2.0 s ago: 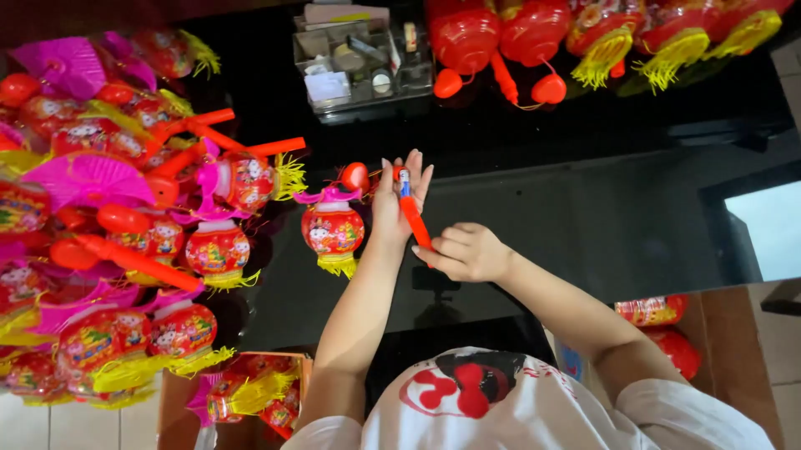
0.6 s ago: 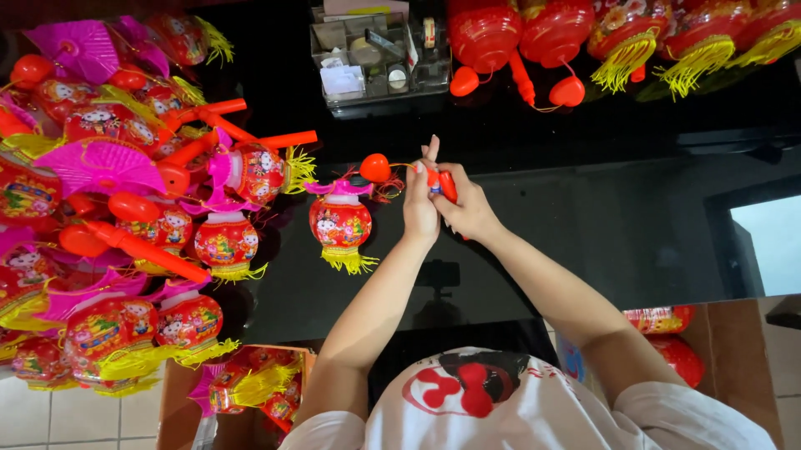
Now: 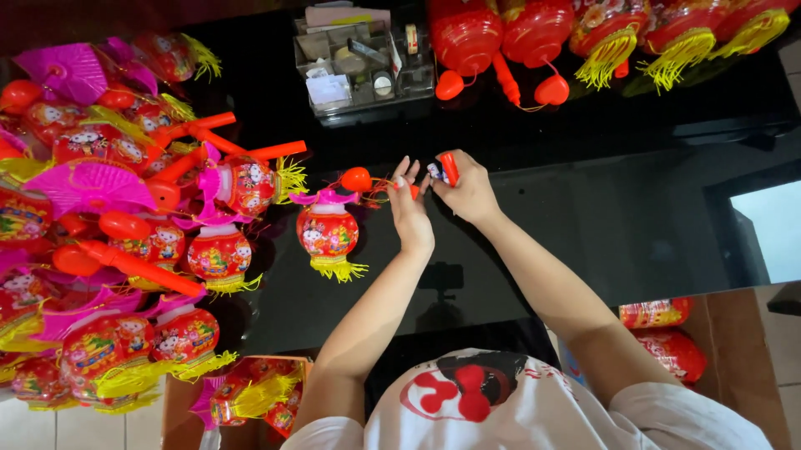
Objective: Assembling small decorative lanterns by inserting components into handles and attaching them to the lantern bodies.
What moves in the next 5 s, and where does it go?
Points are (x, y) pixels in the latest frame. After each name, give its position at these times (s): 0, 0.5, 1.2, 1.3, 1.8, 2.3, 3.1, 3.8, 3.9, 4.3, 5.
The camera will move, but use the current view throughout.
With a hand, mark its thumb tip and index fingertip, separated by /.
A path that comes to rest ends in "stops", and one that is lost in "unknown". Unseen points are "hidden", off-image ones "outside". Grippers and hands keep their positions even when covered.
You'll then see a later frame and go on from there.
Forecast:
red plastic lantern handle: (449, 169) (458, 168) (416, 194) (420, 193) (410, 183) stops
blue and white battery: (434, 171) (436, 177) (408, 191) stops
left hand: (398, 180)/(404, 161) (381, 175)/(399, 177) (374, 163)/(386, 152) (371, 164)/(383, 154) (371, 163)/(378, 162) (380, 162)/(385, 155) (377, 163)/(379, 154) (385, 169)/(385, 159) (381, 168)/(381, 159) (389, 170)/(384, 159) (388, 171)/(384, 149)
right hand: (434, 181)/(439, 158) (440, 169)/(447, 152) (423, 211)/(422, 215) (422, 204)/(422, 209) (424, 199)/(422, 201) (430, 200)/(429, 186) (431, 194)/(445, 183) (443, 186)/(442, 190) (425, 202)/(438, 180) (435, 196)/(436, 193) (432, 196)/(435, 189)

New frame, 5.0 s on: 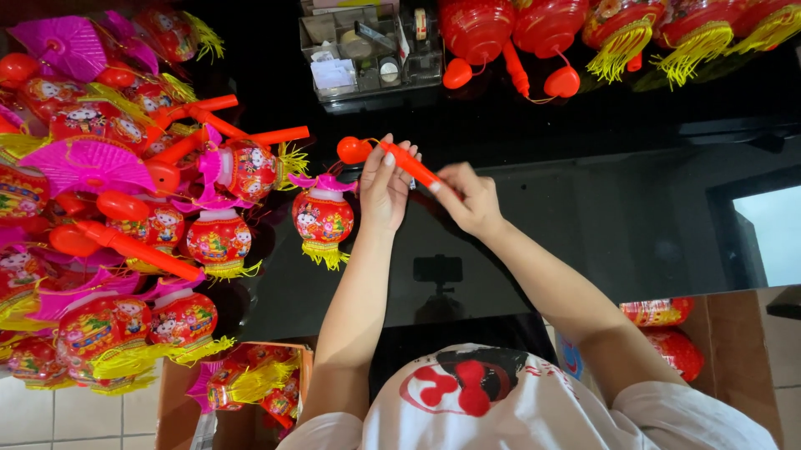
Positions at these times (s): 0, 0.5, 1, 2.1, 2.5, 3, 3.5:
red lantern with pink roof and yellow tassel: (323, 217) (323, 217) (322, 219) (367, 224) (365, 236) (288, 365) (257, 391)
red plastic lantern handle: (421, 172) (422, 169) (429, 193) (427, 198) (412, 219) (309, 323) (258, 352)
left hand: (392, 158)/(389, 136) (394, 157)/(389, 136) (414, 188)/(408, 163) (363, 257)/(347, 229) (353, 251)/(351, 232) (295, 380)/(272, 369) (269, 379)/(262, 387)
right hand: (437, 185)/(439, 178) (442, 182)/(439, 177) (439, 199)/(438, 185) (436, 210)/(429, 205) (423, 228)/(412, 228) (329, 331)/(324, 325) (282, 358)/(287, 346)

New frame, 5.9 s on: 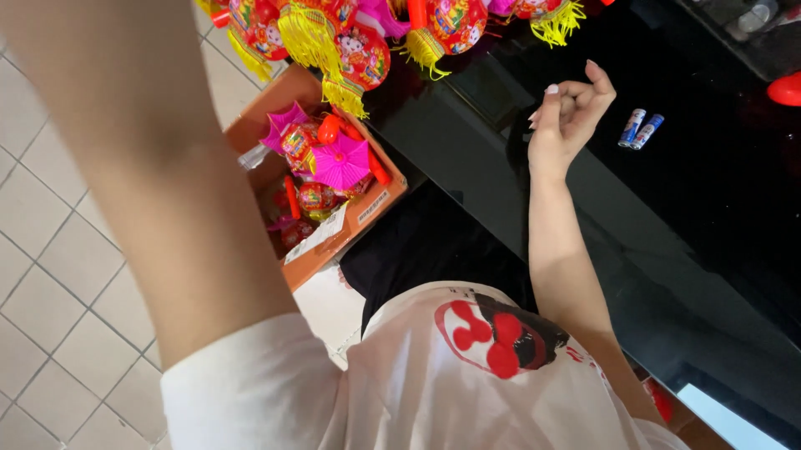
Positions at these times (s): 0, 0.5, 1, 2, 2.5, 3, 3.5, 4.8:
red lantern with pink roof, tassel and handle: hidden hidden (623, 158) (762, 241) (769, 230) (797, 222) (763, 197) hidden
left hand: (411, 32)/(434, 7) outside (575, 118)/(637, 148) (754, 184)/(757, 179) (670, 176)/(671, 173) (694, 205)/(692, 202) (720, 263)/(721, 212) (674, 170)/(711, 92)
right hand: (557, 86)/(585, 67) (615, 195)/(720, 94) (776, 260)/(756, 262) outside outside outside outside unknown

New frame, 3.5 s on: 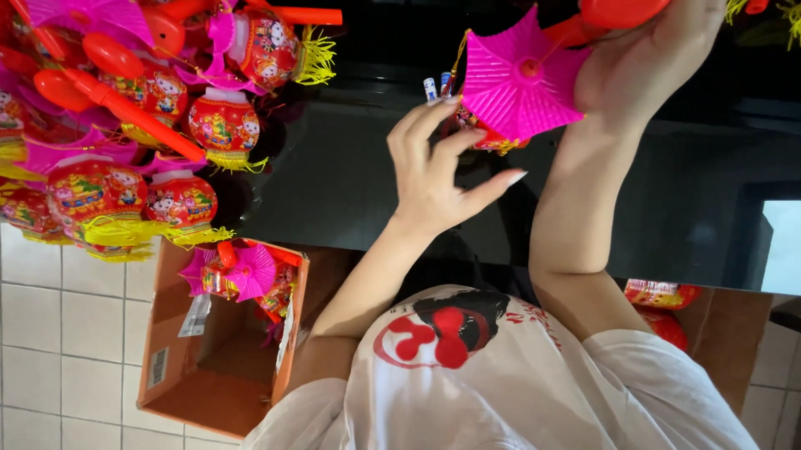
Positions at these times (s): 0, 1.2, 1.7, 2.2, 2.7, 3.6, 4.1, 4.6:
red lantern with pink roof, tassel and handle: (513, 90) hidden (528, 154) (522, 164) (527, 157) (429, 106) (423, 63) (476, 78)
left hand: (521, 166)/(479, 131) (438, 115)/(404, 45) (490, 116)/(506, 72) (487, 121)/(493, 112) (447, 131)/(452, 111) (448, 138)/(423, 86) (429, 83)/(415, 8) (490, 84)/(482, 9)

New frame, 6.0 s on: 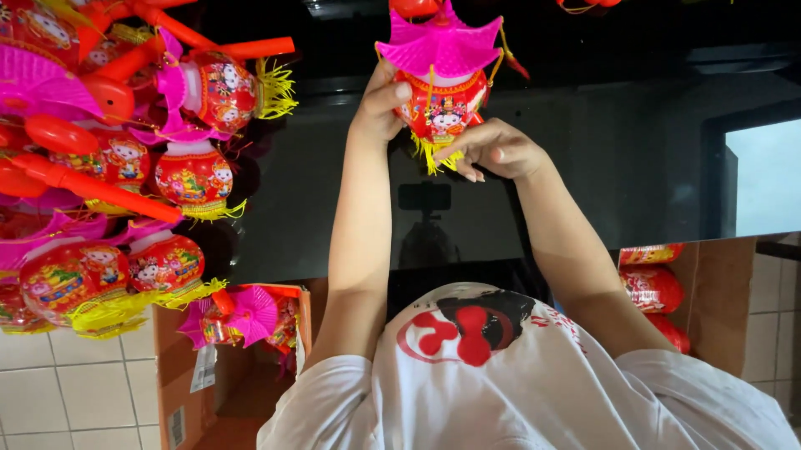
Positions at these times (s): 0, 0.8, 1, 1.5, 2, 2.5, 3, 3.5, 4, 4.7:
red lantern with pink roof, tassel and handle: (441, 90) (411, 108) (416, 113) (406, 108) (441, 86) (461, 53) (476, 55) (525, 66) (607, 59) (562, 79)
left hand: (411, 93)/(433, 57) (381, 73)/(417, 55) (381, 78)/(417, 58) (381, 79)/(418, 54) (395, 80)/(426, 54) (471, 67)/(451, 26) (502, 84)/(470, 39) (554, 116)/(504, 44) (371, 289)/(435, 186) (479, 160)/(504, 155)
right hand: (493, 155)/(438, 156) (508, 155)/(451, 164) (508, 160)/(443, 166) (495, 161)/(448, 186) (496, 153)/(472, 175) (487, 165)/(486, 141) (464, 153)/(453, 132) (485, 151)/(575, 58) (581, 117)/(659, 5) (553, 136)/(588, 27)

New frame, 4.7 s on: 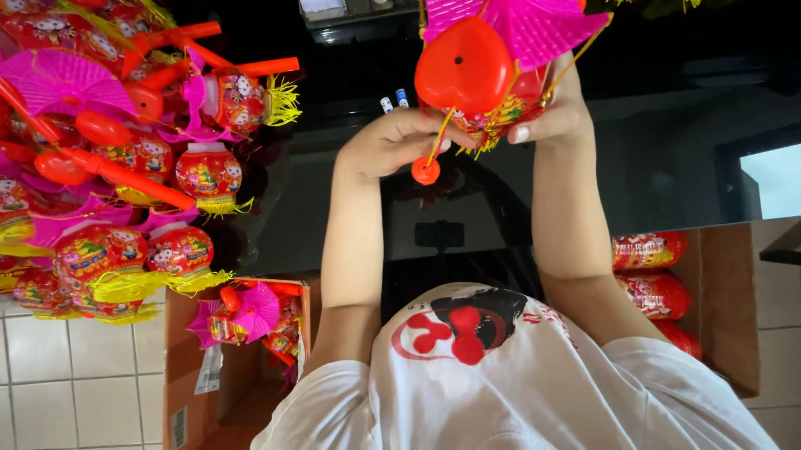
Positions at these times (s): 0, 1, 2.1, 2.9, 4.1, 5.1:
red lantern with pink roof, tassel and handle: (507, 72) (446, 150) (435, 128) (357, 155) (328, 154) (308, 175)
left hand: (444, 145)/(466, 140) (386, 154)/(432, 114) (393, 102)/(420, 76) (408, 182)/(328, 128) (341, 164)/(308, 142) (399, 172)/(346, 147)
right hand: (507, 123)/(524, 30) (437, 207)/(442, 112) (446, 160)/(450, 131) (534, 69)/(529, 41) (580, 77)/(576, 69) (491, 131)/(484, 131)

